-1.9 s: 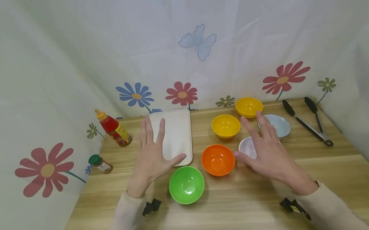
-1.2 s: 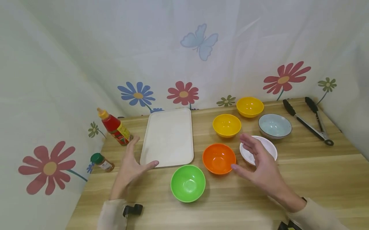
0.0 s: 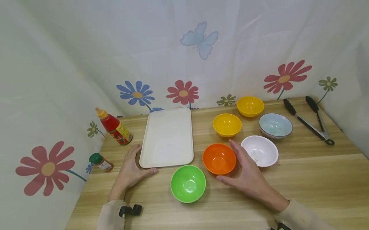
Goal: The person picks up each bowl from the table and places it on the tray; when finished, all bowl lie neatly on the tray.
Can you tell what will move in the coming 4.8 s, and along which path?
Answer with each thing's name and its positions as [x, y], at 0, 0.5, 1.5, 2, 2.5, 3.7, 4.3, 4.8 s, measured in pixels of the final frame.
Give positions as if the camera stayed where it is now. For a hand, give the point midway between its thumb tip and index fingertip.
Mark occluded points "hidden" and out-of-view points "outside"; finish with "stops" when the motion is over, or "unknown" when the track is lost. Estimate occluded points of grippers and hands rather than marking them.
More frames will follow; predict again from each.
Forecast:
orange bowl: [219, 159] [219, 160] [220, 155] [219, 142] [210, 121] [166, 98] [155, 97] [154, 98]
right hand: [219, 157] [217, 158] [220, 156] [218, 142] [210, 121] [168, 99] [156, 98] [154, 99]

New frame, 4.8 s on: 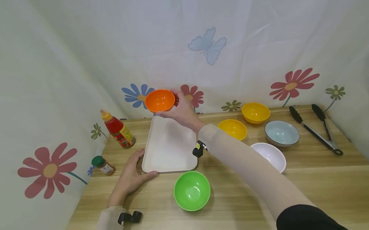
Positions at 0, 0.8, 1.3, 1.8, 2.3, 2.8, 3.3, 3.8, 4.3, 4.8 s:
orange bowl: [160, 102] [158, 111] [158, 115] [156, 118] stops
right hand: [160, 102] [158, 111] [158, 115] [158, 117] [161, 115] [161, 105] [163, 98] [175, 110] [188, 135] [193, 158]

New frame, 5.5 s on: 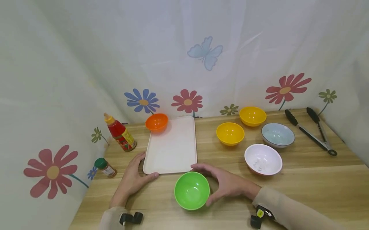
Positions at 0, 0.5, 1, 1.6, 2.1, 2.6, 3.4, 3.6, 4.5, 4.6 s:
green bowl: [192, 190] [192, 191] [192, 174] [194, 154] [192, 147] [190, 137] [186, 127] [185, 125] [182, 118] [181, 118]
right hand: [195, 183] [193, 187] [193, 171] [193, 152] [191, 145] [189, 135] [185, 126] [184, 124] [181, 118] [180, 118]

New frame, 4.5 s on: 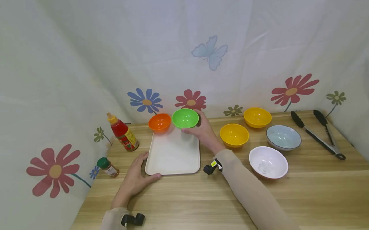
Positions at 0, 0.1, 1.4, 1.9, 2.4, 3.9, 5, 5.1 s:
right hand: [184, 119] [184, 118] [185, 121] [185, 116] [187, 105] [260, 103] [273, 152] [272, 153]

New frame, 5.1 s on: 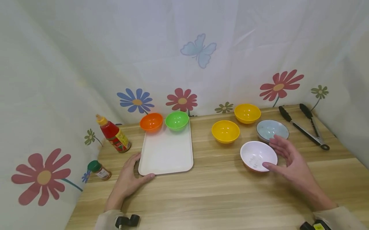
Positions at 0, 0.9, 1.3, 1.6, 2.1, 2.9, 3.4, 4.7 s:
white bowl with orange-red outside: [259, 157] [259, 157] [259, 157] [258, 155] [244, 149] [211, 133] [191, 129] [150, 130]
right hand: [262, 148] [256, 155] [256, 155] [254, 155] [242, 148] [209, 134] [189, 129] [150, 130]

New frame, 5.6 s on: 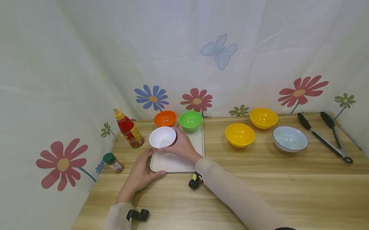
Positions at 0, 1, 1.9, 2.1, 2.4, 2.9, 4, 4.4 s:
right hand: [161, 137] [163, 132] [201, 96] [216, 92] [234, 89] [246, 105] [238, 131] [237, 133]

